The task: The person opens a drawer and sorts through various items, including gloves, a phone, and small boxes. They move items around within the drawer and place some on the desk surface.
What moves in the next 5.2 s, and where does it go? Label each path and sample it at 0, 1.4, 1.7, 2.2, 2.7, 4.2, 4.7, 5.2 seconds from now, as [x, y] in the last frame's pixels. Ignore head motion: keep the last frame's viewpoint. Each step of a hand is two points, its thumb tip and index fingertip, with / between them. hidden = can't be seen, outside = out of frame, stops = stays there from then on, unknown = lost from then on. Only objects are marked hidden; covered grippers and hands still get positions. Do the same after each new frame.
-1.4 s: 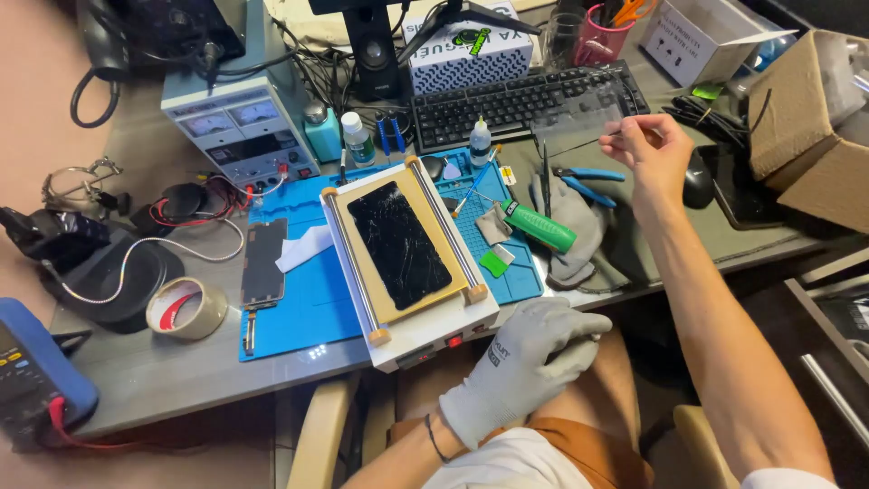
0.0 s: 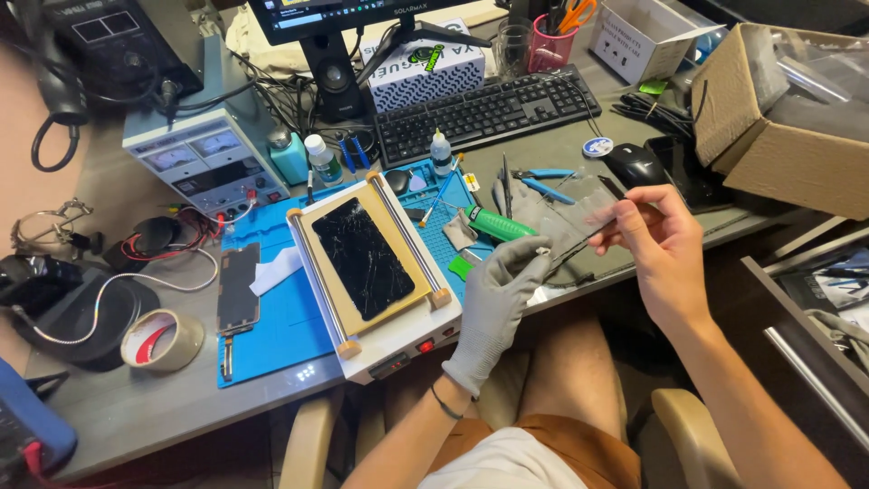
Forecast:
clear phone screen glass: [577, 228] [581, 226] [577, 239] [579, 238] [581, 242] [518, 145] [531, 136] [530, 136]
left hand: [549, 260]/[550, 241] [570, 267]/[559, 250] [564, 249]/[570, 224] [573, 256]/[567, 242] [575, 269]/[582, 255] [557, 338]/[563, 317] [554, 328]/[558, 302] [574, 325]/[584, 305]
right hand: [622, 206]/[624, 206] [575, 241]/[575, 226] [571, 262]/[572, 234] [571, 262]/[572, 235] [582, 256]/[581, 241] [513, 143]/[511, 132] [547, 134]/[536, 119] [553, 191]/[558, 165]

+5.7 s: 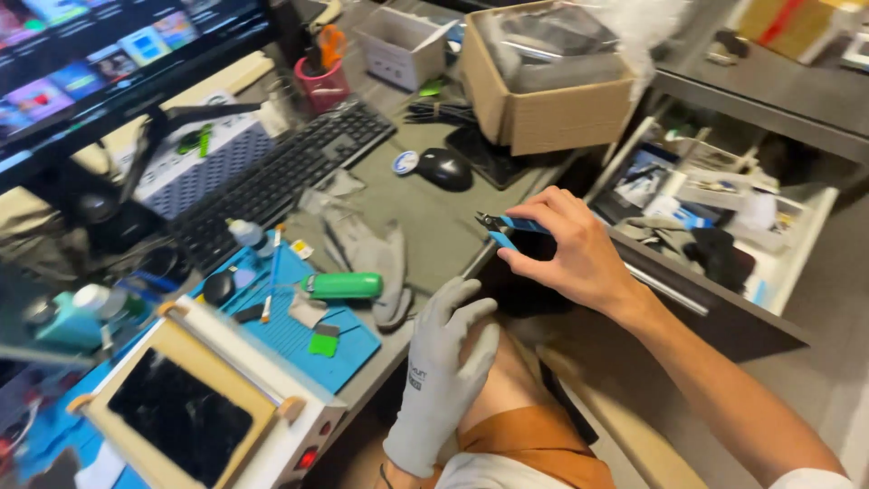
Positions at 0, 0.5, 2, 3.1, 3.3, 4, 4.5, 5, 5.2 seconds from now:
blue-handled cutting pliers: [508, 228] [709, 208] [642, 166] stops
white drawer with gray front: [706, 217] [706, 217] [710, 175] [706, 197] stops
black glove with red cuff: [720, 255] hidden [751, 214] [739, 227] [735, 228] [774, 188] [778, 169] [718, 200] [705, 220]
gray-green cloth: [663, 236] [663, 236] [654, 210] [698, 214] [707, 226] hidden hidden [699, 193] [698, 217]
left hand: [490, 325]/[491, 301] [543, 337]/[549, 320] [616, 235]/[626, 208] [672, 220]/[677, 207] [698, 219]/[708, 207] [754, 194]/[761, 174] [752, 189]/[772, 178] [692, 224]/[684, 225] [671, 239]/[668, 236]
right hand: [503, 253]/[509, 217] [693, 211]/[715, 195] [656, 236]/[666, 207] [712, 261]/[726, 244] [731, 249]/[732, 241] [814, 233]/[801, 222] [759, 218]/[788, 185] [747, 210]/[728, 199] [735, 198]/[743, 176]

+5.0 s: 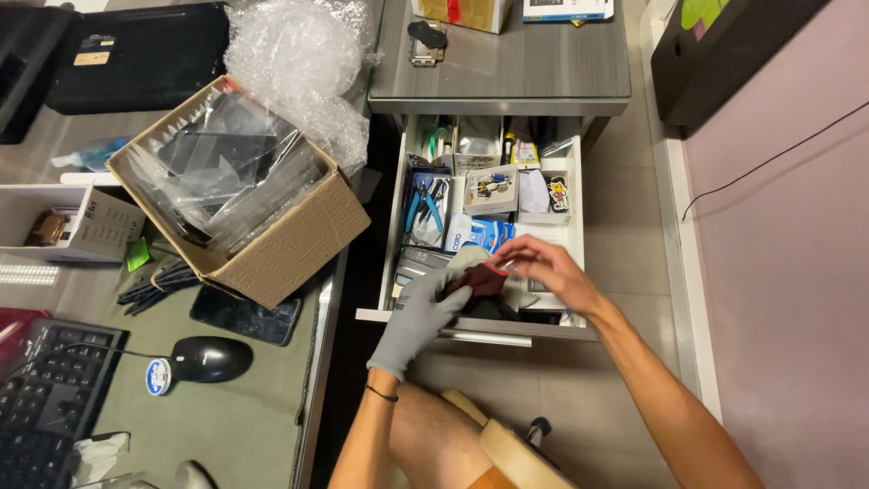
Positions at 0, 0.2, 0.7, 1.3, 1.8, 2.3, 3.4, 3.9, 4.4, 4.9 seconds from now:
black glove with red cuff: [481, 288] [484, 297] [479, 290] [478, 292] [479, 292] [467, 278] [462, 286] [437, 272] [428, 269] [429, 271]
gray-green cloth: [470, 259] [484, 270] [480, 265] [479, 266] [479, 265] [497, 277] [480, 272] [462, 262] [441, 251] [435, 244]
white and blue battery box: [540, 278] [540, 278] [540, 278] [540, 278] [540, 278] [537, 272] [551, 214] [515, 209] stops
white and green phone-shaped pack marked X: hidden hidden hidden hidden hidden hidden [531, 304] [516, 293] [510, 290] [523, 302]
left hand: [478, 295]/[475, 291] [472, 304]/[470, 298] [470, 296]/[466, 290] [470, 299]/[466, 291] [469, 296]/[466, 292] [454, 276]/[454, 271] [452, 289]/[439, 288] [427, 273]/[414, 275] stops
right hand: [513, 265]/[495, 252] [507, 223]/[503, 197] [502, 215]/[507, 216] [489, 244]/[505, 252] [497, 243]/[501, 249] [544, 314]/[536, 267] [576, 212]/[587, 196] [539, 312]/[541, 295] [518, 307]/[521, 278] [515, 307]/[520, 282]

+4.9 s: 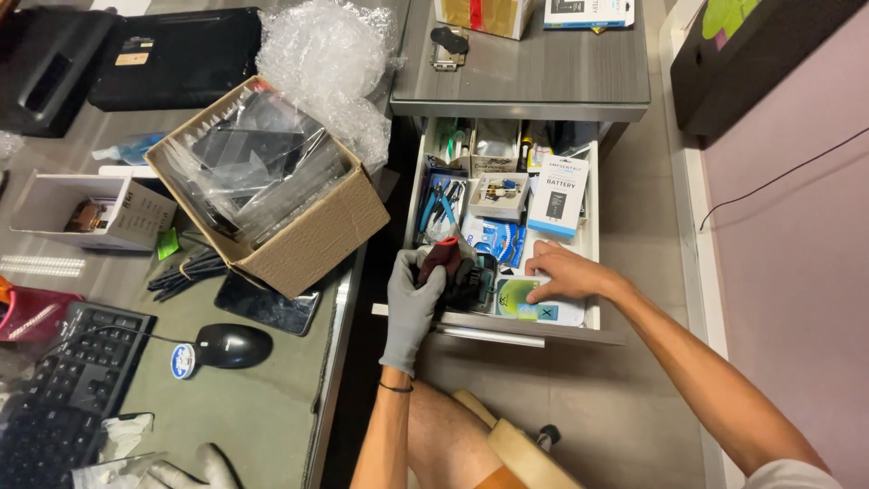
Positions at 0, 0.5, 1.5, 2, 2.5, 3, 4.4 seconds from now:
white and green phone-shaped pack marked X: [539, 302] [573, 222] [552, 178] stops
small white bubble wrap pouch: [546, 253] [546, 253] [542, 250] [568, 234] [557, 3] [567, 98] [540, 52]
right hand: [530, 307]/[536, 283] [596, 204]/[590, 209] [562, 273]/[552, 265] [583, 220]/[585, 218] [577, 129]/[583, 121] [582, 181]/[586, 176] [525, 87]/[518, 83]

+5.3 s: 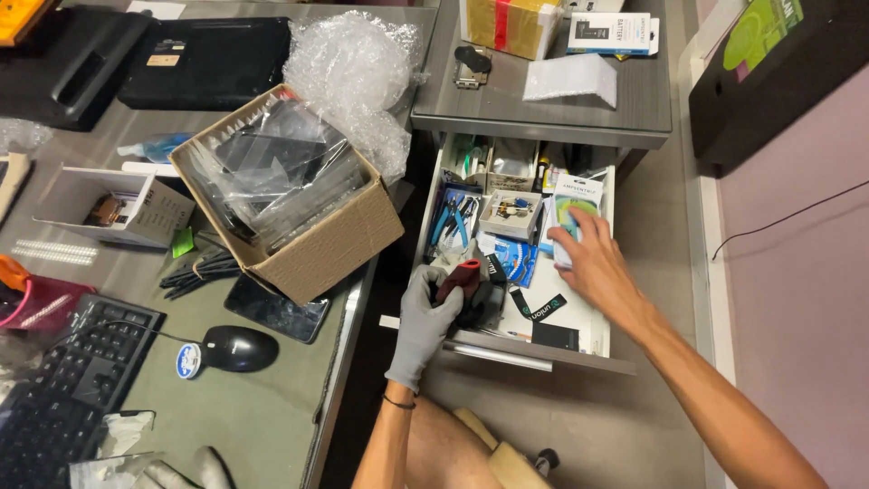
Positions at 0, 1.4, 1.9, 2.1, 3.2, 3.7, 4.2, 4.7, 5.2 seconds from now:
white and blue battery box: [576, 204] [587, 196] [562, 132] [554, 73] [547, 85] stops
white and green phone-shaped pack marked X: [572, 231] [562, 296] [562, 296] [562, 296] [562, 288] stops
flat black phone battery: [555, 336] [555, 336] [555, 336] [555, 336] [555, 336] [555, 336] [549, 337] [552, 281] [555, 229]
black printed ribbon: [536, 310] [536, 310] [536, 310] [536, 310] [536, 310] [536, 310] [515, 307] [516, 323] [571, 207]
right hand: [559, 269]/[549, 238] [609, 231]/[602, 220] [615, 119]/[635, 111] [627, 76]/[636, 75] [531, 288]/[566, 243] [533, 279]/[560, 241] [547, 348]/[542, 314] [532, 340]/[540, 331] [568, 213]/[572, 210]

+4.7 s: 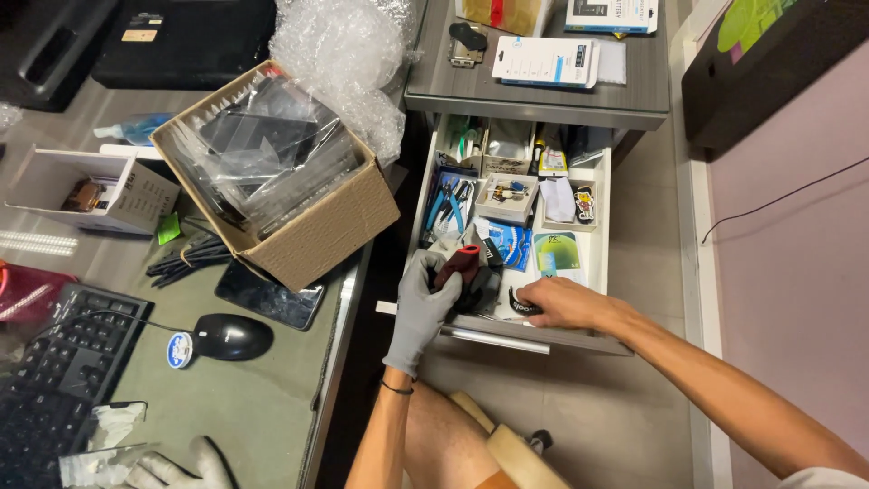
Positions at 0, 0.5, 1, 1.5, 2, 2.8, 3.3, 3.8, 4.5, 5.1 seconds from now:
flat black phone battery: [551, 263] [553, 210] [557, 202] [558, 205] [591, 140] [592, 74] [544, 62] stops
black printed ribbon: [521, 303] [575, 184] stops
white and blue battery box: [611, 14] [611, 14] [611, 14] [611, 14] [611, 14] [611, 14] [611, 14] [608, 4] [623, 39] [562, 287]
right hand: [531, 323]/[538, 314] [566, 194]/[570, 191] [606, 172]/[600, 153] [558, 213]/[555, 185] [616, 116]/[614, 118] [617, 65]/[621, 70] [625, 27]/[631, 18] [602, 33]/outside [620, 82]/[632, 15] [559, 287]/[540, 291]

